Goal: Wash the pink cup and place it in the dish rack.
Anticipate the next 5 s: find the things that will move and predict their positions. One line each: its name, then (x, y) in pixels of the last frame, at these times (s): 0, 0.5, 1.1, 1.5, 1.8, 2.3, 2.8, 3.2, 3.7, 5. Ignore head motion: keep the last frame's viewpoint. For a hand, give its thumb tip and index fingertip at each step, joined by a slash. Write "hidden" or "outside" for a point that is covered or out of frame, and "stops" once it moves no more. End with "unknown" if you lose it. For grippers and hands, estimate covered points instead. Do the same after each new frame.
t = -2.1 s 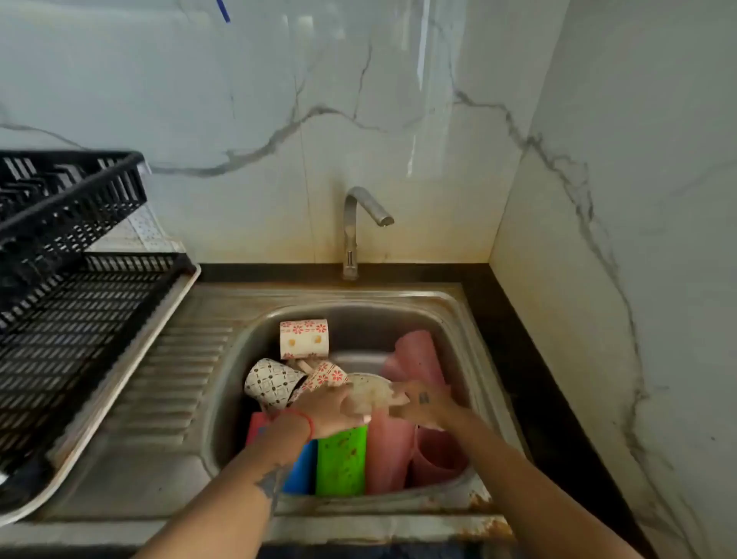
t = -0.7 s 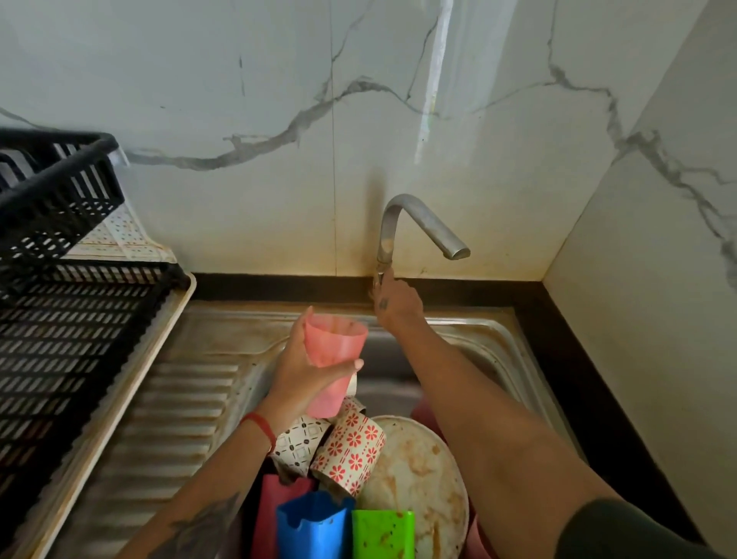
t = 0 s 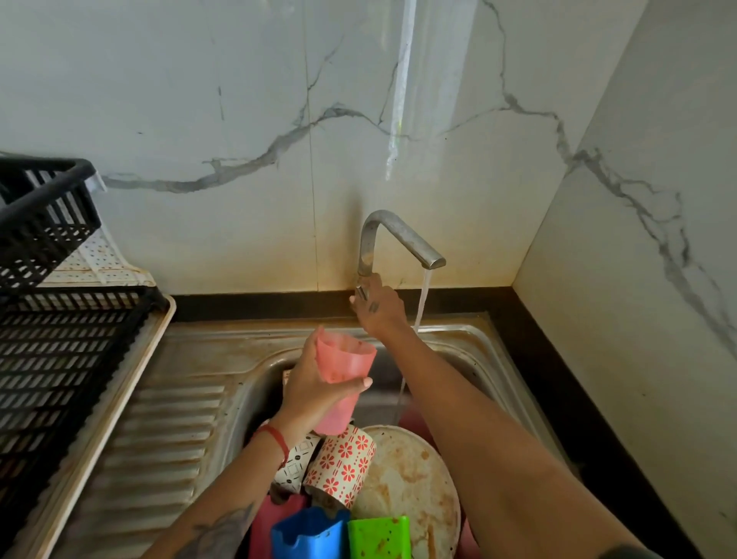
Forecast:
pink plastic cup: (340, 378) (335, 386) (345, 386) (397, 332) (406, 316) (408, 311) (411, 310) (416, 320) (405, 321) (410, 315)
left hand: (371, 384)/(323, 323) (365, 389)/(314, 332) (374, 392)/(325, 333) (425, 355)/(396, 301) (416, 340)/(402, 287) (413, 335)/(404, 284) (420, 332)/(399, 282) (423, 343)/(405, 289) (416, 343)/(403, 291) (429, 340)/(401, 280)
right hand: (354, 293)/(366, 282) (365, 285)/(370, 290) (363, 295)/(362, 284) (378, 303)/(371, 325) (396, 331)/(391, 323) (386, 328)/(378, 332) (395, 337)/(384, 316) (388, 345)/(383, 356) (401, 354)/(387, 337) (410, 353)/(390, 340)

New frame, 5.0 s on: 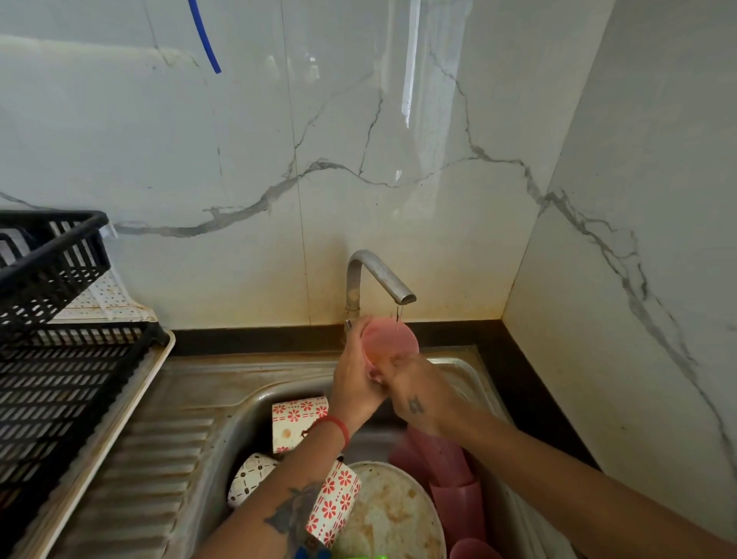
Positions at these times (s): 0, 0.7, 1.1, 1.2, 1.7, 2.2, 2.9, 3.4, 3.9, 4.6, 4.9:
pink plastic cup: (387, 348) (391, 352) (412, 357) (410, 354) (411, 361) (393, 353) (395, 387) (382, 378) (394, 347) (389, 367) (406, 364)
left hand: (407, 373)/(378, 314) (413, 379)/(384, 317) (430, 387)/(412, 321) (430, 383)/(412, 320) (423, 387)/(413, 327) (410, 377)/(387, 322) (357, 350)/(393, 368) (374, 346)/(387, 346) (386, 346)/(383, 328) (391, 354)/(388, 341) (383, 356)/(391, 342)
right hand: (388, 386)/(370, 373) (393, 400)/(381, 388) (395, 353)/(388, 338) (397, 347)/(390, 335) (399, 357)/(387, 341) (379, 391)/(367, 375) (370, 367)/(406, 337) (378, 402)/(372, 329) (388, 373)/(391, 320) (385, 399)/(380, 325) (382, 391)/(377, 310)

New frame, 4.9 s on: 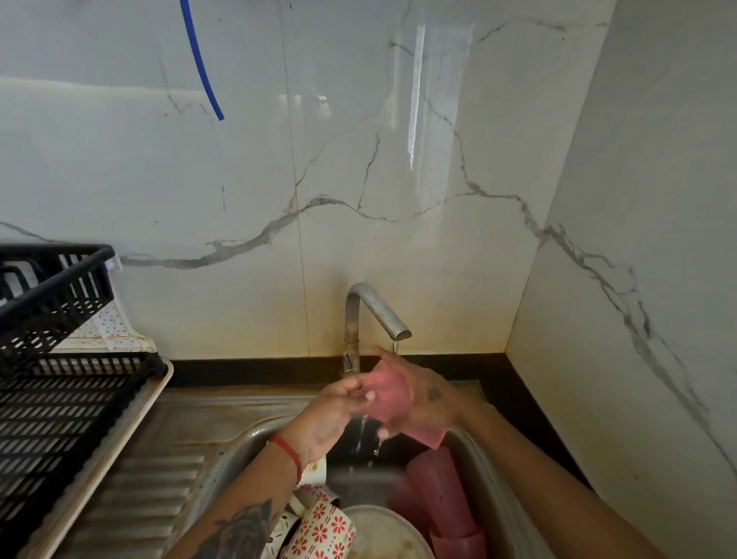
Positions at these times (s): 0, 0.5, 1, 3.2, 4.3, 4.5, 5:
pink plastic cup: (402, 402) (392, 399) (382, 401) (385, 398) (404, 381) (394, 393) (424, 413)
left hand: (379, 393)/(387, 378) (391, 393)/(393, 372) (393, 410)/(394, 377) (372, 386)/(390, 395) (376, 385)/(376, 364) (356, 376)/(371, 379) (389, 375)/(404, 393)
right hand: (377, 430)/(374, 345) (369, 420)/(358, 340) (371, 425)/(374, 346) (372, 446)/(370, 397) (389, 416)/(407, 363) (395, 421)/(408, 364) (423, 463)/(430, 397)

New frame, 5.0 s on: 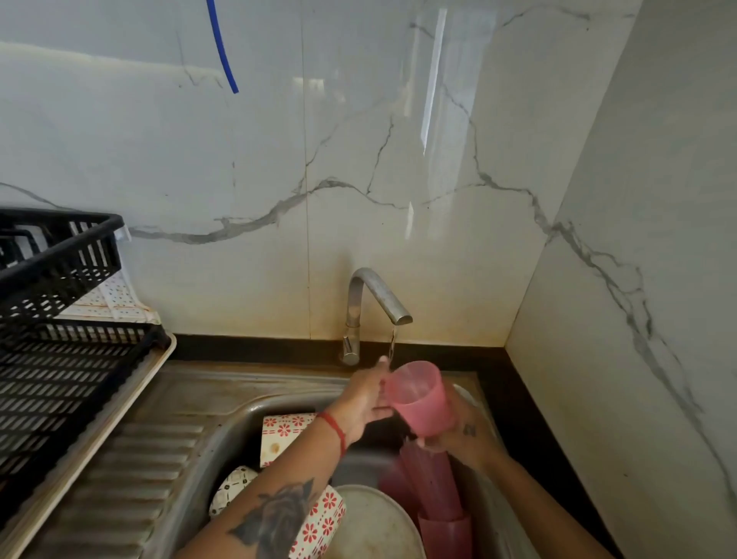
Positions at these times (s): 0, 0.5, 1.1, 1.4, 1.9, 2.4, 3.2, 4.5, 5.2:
pink plastic cup: (420, 399) (416, 373) (405, 425) (345, 467) outside outside outside outside hidden
left hand: (387, 359)/(401, 378) (378, 347)/(418, 362) (349, 412)/(347, 401) (238, 471)/(242, 449) outside outside outside outside/(150, 546) outside/(383, 527)
right hand: (416, 447)/(427, 384) (411, 385)/(433, 335) (386, 452)/(409, 396) (337, 491)/(355, 436) outside outside outside (174, 527)/(169, 497) (430, 534)/(430, 504)

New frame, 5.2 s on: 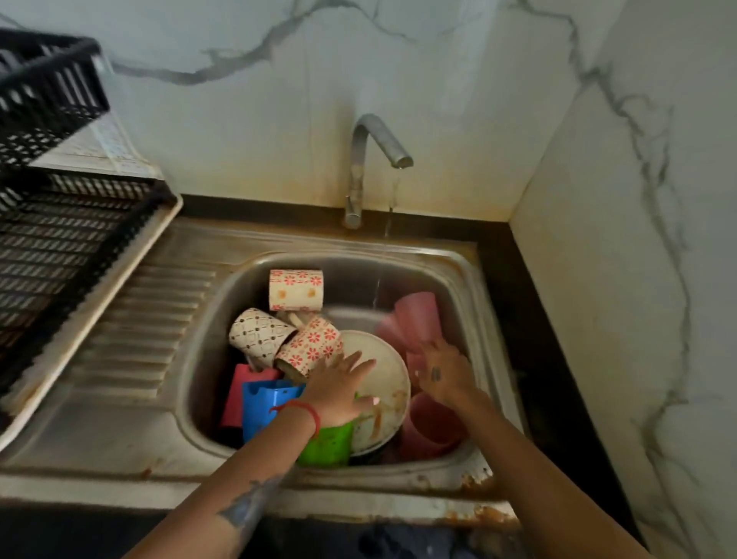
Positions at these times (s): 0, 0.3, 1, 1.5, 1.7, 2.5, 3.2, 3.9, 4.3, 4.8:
pink plastic cup: (419, 322) (419, 322) (421, 319) (399, 283) (388, 255) (384, 214) (384, 231) (389, 223) (391, 219) (386, 233)
left hand: (377, 395)/(375, 355) (377, 407)/(372, 383) (374, 403)/(368, 381) (378, 325)/(351, 286) (402, 277)/(355, 220) (392, 233)/(382, 187) (383, 259)/(387, 200) (387, 246)/(389, 197) (391, 243)/(380, 193) (390, 268)/(397, 212)
right hand: (414, 361)/(417, 343) (427, 352)/(426, 348) (403, 333)/(425, 285) (385, 299)/(420, 249) (366, 281)/(410, 231) (381, 245)/(368, 215) (389, 258)/(362, 231) (357, 242)/(350, 235) (365, 246)/(361, 236) (390, 267)/(374, 245)

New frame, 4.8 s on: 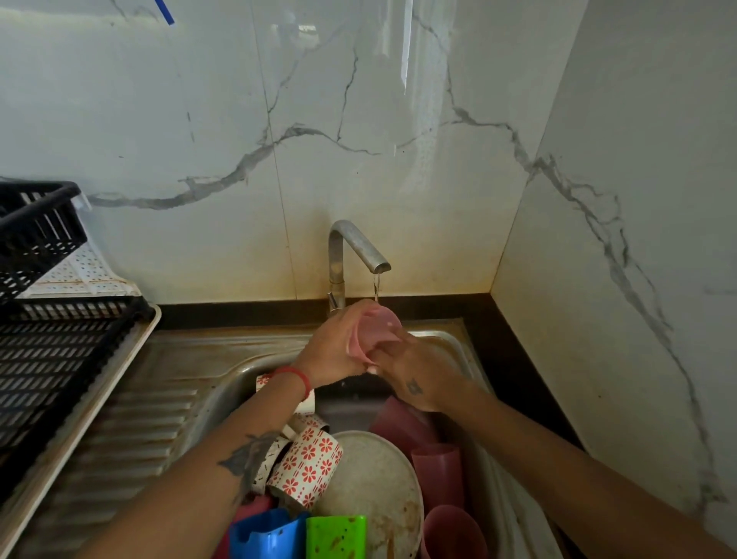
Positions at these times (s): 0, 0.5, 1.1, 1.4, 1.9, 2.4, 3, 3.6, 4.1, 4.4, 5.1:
pink plastic cup: (373, 334) (374, 328) (379, 325) (371, 328) (391, 331) (390, 335) (367, 333) (373, 330) (382, 367) (387, 363) (362, 320)
left hand: (382, 366)/(381, 308) (386, 352)/(368, 300) (385, 348)/(373, 294) (386, 357)/(367, 296) (400, 358)/(385, 296) (403, 365)/(387, 301) (385, 361)/(373, 304) (386, 344)/(367, 302) (357, 323)/(373, 348) (364, 330)/(370, 337) (368, 331)/(366, 306)
right hand: (382, 366)/(362, 344) (366, 354)/(365, 342) (375, 366)/(355, 343) (402, 339)/(382, 329) (367, 325)/(363, 315) (367, 339)/(365, 326) (368, 364)/(356, 338) (338, 359)/(337, 353) (356, 365)/(390, 321) (358, 353)/(378, 322) (365, 352)/(347, 278)

